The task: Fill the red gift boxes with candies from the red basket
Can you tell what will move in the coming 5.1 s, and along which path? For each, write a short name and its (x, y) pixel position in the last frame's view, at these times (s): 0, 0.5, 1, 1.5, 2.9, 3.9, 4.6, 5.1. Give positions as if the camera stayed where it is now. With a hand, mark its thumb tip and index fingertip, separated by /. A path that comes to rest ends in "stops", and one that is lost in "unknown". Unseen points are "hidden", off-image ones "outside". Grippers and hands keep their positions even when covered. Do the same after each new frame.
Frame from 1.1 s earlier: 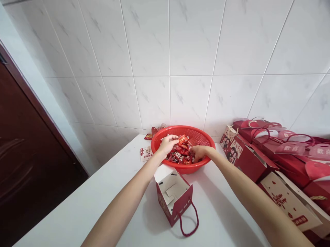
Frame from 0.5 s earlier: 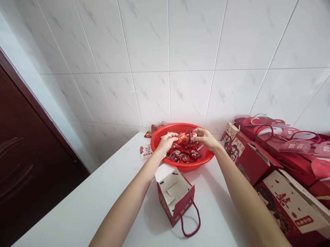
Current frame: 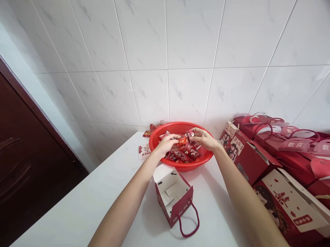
handful of red wrapped candies: (183, 141) (182, 141) (181, 139) (184, 141) (179, 140) (181, 139) (178, 134) (174, 134)
left hand: (180, 142)/(182, 139) (179, 141)/(179, 137) (179, 140)/(179, 137) (184, 143)/(183, 137) (182, 141)/(180, 137) (183, 140)/(182, 137) (177, 134)/(175, 130) (173, 133)/(171, 130)
right hand: (189, 139)/(190, 134) (190, 141)/(191, 136) (188, 137)/(190, 137) (186, 147)/(184, 140) (191, 156)/(184, 142) (186, 137)/(191, 138) (186, 140)/(188, 142) unknown

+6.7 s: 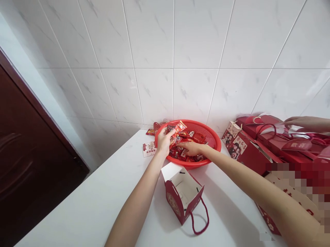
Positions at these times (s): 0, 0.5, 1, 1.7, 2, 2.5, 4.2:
red gift box with cord handles: (184, 194) (184, 194) (184, 194) (184, 194) (184, 194) (184, 194) (201, 197)
handful of red wrapped candies: (176, 131) (178, 132) (180, 133) (183, 138) (179, 157) (190, 166) (203, 198)
left hand: (179, 128)/(175, 127) (181, 129)/(176, 126) (181, 132)/(176, 127) (184, 137)/(183, 129) (181, 164)/(182, 149) (192, 175)/(196, 168) (188, 200)/(195, 178)
right hand: (187, 153)/(174, 146) (184, 156)/(178, 149) (185, 137)/(190, 134) (192, 145)/(190, 140) (191, 181)/(186, 173) (204, 177)/(202, 176) unknown

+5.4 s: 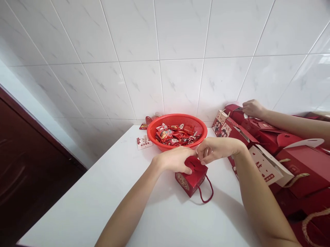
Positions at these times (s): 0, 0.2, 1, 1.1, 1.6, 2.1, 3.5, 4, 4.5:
red gift box with cord handles: (191, 176) (184, 184) (183, 176) (184, 176) (190, 169) (189, 168) (232, 113) stops
left hand: (191, 173)/(195, 163) (189, 181)/(184, 165) (189, 175)/(180, 165) (190, 176)/(183, 164) (190, 150)/(193, 135) (192, 137)/(192, 124) (185, 141)/(187, 145) (185, 141)/(186, 146) (185, 141)/(185, 148)
right hand: (202, 165)/(203, 165) (203, 164)/(202, 164) (195, 154)/(189, 149) (194, 155)/(187, 150) (195, 145)/(192, 144) (185, 141)/(189, 145) (233, 102)/(232, 102) (224, 110)/(230, 106) (229, 109)/(233, 105)

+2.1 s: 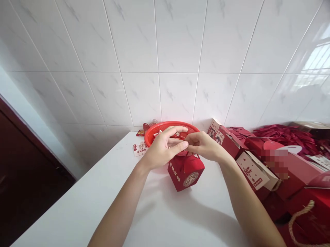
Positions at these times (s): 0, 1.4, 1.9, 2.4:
red gift box with cord handles: (186, 172) (225, 122) stops
left hand: (189, 143)/(188, 131) (182, 148)/(183, 152) (182, 147)/(183, 153) (182, 148)/(182, 155)
right hand: (182, 148)/(186, 151) (226, 112)/(225, 112) (218, 119)/(223, 115) (222, 118)/(225, 115)

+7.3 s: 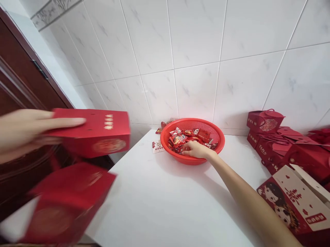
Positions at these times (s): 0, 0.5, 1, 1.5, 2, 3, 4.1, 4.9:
red gift box with gold emblem: hidden (146, 143) (138, 156) stops
red gift box with cord handles: hidden (129, 156) (114, 175) (160, 166) (141, 184) (177, 202) (178, 191) (186, 198)

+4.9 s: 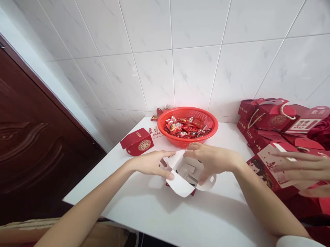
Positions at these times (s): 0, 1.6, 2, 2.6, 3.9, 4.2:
red gift box with cord handles: (186, 174) (192, 167) stops
left hand: (175, 178)/(181, 154) (173, 130)/(176, 131) (181, 145)/(181, 135) (183, 143)/(184, 140) (190, 124)/(187, 118) (190, 121)/(188, 121)

